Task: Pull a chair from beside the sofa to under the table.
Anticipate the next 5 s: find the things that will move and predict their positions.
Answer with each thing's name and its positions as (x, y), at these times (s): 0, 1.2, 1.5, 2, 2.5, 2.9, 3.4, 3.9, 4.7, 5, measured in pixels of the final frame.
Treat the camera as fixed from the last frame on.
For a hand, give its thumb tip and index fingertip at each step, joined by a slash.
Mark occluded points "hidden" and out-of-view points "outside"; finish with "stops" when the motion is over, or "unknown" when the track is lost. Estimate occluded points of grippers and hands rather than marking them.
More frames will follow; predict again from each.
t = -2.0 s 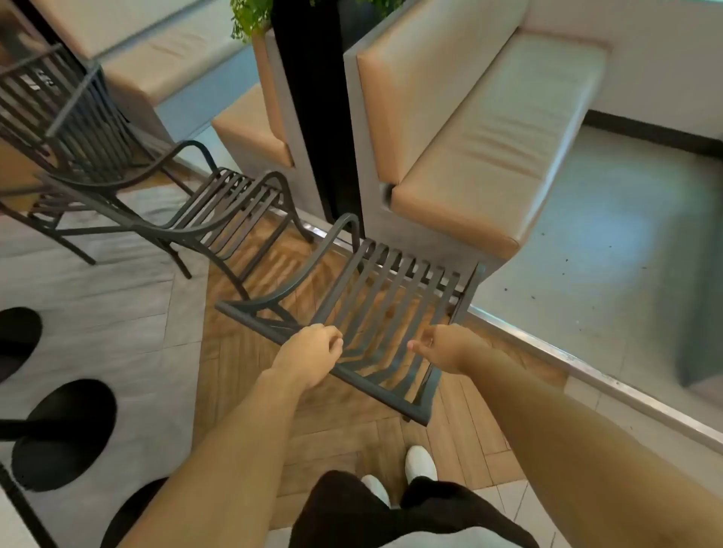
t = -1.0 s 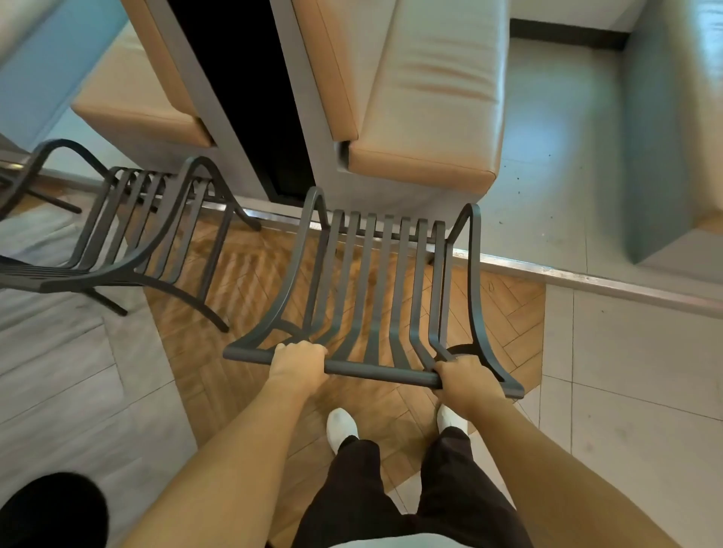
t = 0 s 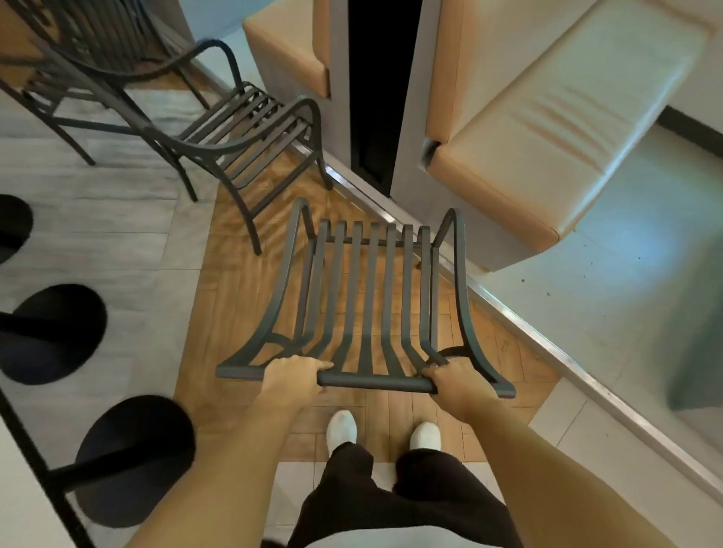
dark gray slatted armchair: (367, 311) (391, 320) (398, 327) (388, 358) (398, 390) (419, 435) (432, 500) outside outside outside
left hand: (321, 377)/(334, 356) (440, 395)/(426, 381) (482, 398)/(459, 392) (502, 414)/(480, 411) (544, 417)/(523, 423) (582, 438)/(556, 443) (614, 503)/(576, 498) outside outside outside
right hand: (430, 387)/(422, 383) (512, 321)/(494, 326) (522, 302)/(498, 313) (511, 300)/(489, 316) (507, 305)/(491, 330) (508, 339)/(498, 365) (507, 397)/(503, 420) (483, 481)/(480, 499) (423, 544)/outside outside

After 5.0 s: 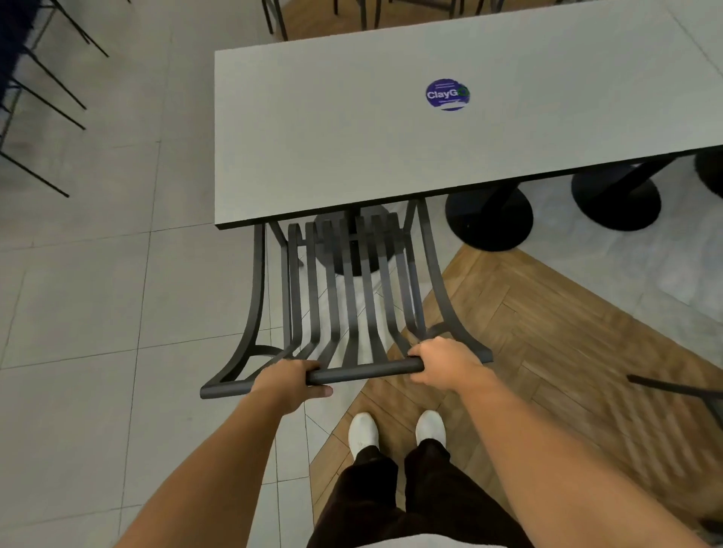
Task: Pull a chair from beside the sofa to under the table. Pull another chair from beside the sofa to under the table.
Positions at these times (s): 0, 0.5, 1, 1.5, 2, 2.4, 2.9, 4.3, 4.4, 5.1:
dark gray slatted armchair: (350, 305) (341, 306) (365, 296) stops
dark gray slatted armchair: (683, 390) (683, 390) (683, 390) (683, 390) (683, 390) outside outside outside outside (715, 415)
left hand: (333, 388)/(321, 365) (430, 363)/(417, 354) (636, 376)/(614, 362) outside outside outside outside outside outside outside
right hand: (408, 374)/(410, 361) (508, 353)/(507, 363) outside outside outside outside outside outside outside outside

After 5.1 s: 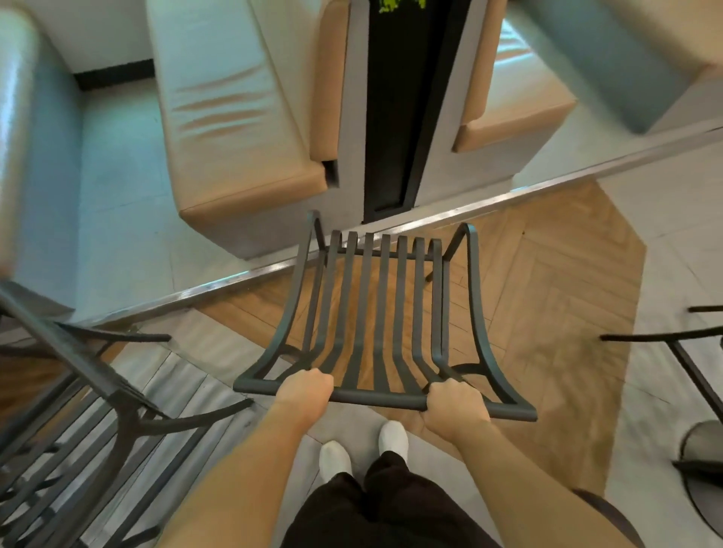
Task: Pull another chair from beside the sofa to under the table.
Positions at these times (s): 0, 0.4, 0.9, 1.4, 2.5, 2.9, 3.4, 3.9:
dark gray slatted armchair: (381, 322) (407, 312) (420, 295) (444, 278) (495, 318) (541, 323) (591, 343) (649, 380)
left hand: (314, 387)/(320, 384) (329, 343)/(337, 345) (347, 295)/(353, 298) (370, 252)/(375, 260) (466, 225)/(466, 236) (525, 230)/(524, 240) (583, 250)/(580, 262) (646, 284)/(641, 296)
right hand: (427, 403)/(433, 404) (434, 389)/(439, 391) (425, 358)/(431, 363) (433, 319)/(437, 327) (432, 293)/(428, 302) (478, 277)/(471, 286) (531, 296)/(524, 303) (587, 322)/(578, 329)

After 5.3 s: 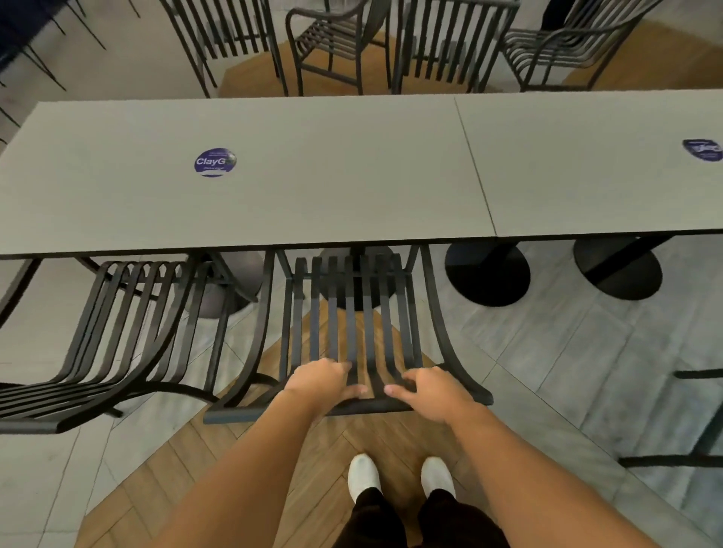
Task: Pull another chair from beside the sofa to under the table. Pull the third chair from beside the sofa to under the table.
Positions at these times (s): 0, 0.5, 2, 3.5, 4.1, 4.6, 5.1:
dark gray slatted armchair: (350, 333) (380, 332) stops
dark gray slatted armchair: (695, 441) (695, 441) (695, 441) outside outside outside outside
left hand: (365, 388)/(349, 369) (445, 360)/(431, 358) outside outside outside outside outside
right hand: (386, 387)/(404, 372) (498, 374)/(502, 388) outside outside outside outside outside

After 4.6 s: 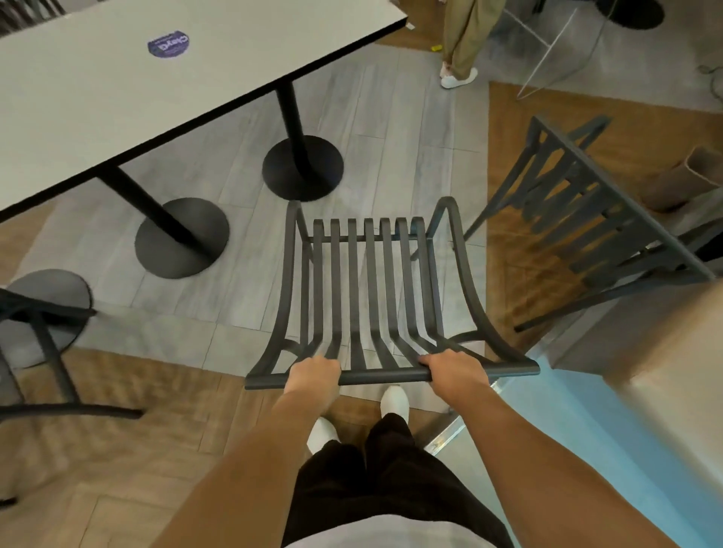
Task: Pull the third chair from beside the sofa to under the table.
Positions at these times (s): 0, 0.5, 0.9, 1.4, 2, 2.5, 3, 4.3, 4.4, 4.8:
dark gray slatted armchair: (373, 303) (302, 317) (254, 335) (200, 350) (179, 331) (159, 301) (139, 271) (132, 267) (124, 271) (143, 237)
left hand: (327, 376)/(329, 371) (252, 412)/(259, 403) (208, 445)/(218, 436) (157, 467)/(166, 456) (119, 443)/(129, 434) (86, 393)/(96, 386) (47, 346)/(57, 341) (82, 279)/(94, 282) (96, 269)/(109, 273) (181, 230)/(187, 236)
right hand: (435, 371)/(422, 358) (366, 370)/(353, 367) (320, 379)/(307, 378) (262, 379)/(251, 376) (221, 365)/(210, 358) (185, 325)/(178, 321) (150, 287)/(142, 286) (130, 241)/(149, 246) (151, 231)/(167, 240) (266, 230)/(275, 242)

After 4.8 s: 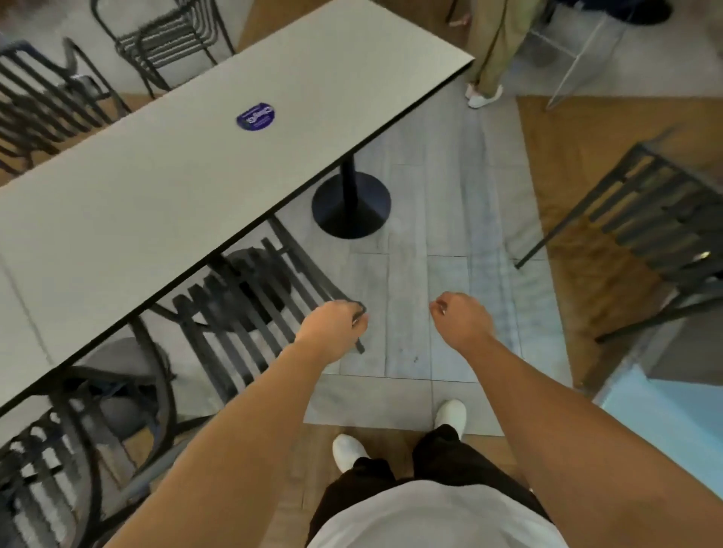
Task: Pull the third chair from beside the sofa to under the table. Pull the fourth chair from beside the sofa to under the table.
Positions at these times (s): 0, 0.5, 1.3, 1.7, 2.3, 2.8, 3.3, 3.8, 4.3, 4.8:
dark gray slatted armchair: (655, 220) (655, 220) (655, 220) (670, 227) (648, 239) (632, 236) (585, 231) (536, 240) (489, 256) (454, 277)
left hand: (365, 313)/(359, 315) (549, 260)/(533, 254) (712, 185)/(699, 185) outside (693, 184)/(685, 183) (677, 188)/(671, 190) (641, 208)/(633, 211) (592, 249)/(585, 251) (552, 284)/(547, 283) (544, 325)/(540, 322)
right hand: (436, 300)/(438, 308) (626, 280)/(623, 287) outside outside outside outside outside (684, 261)/(695, 264) (636, 280)/(647, 278) (614, 283)/(616, 276)

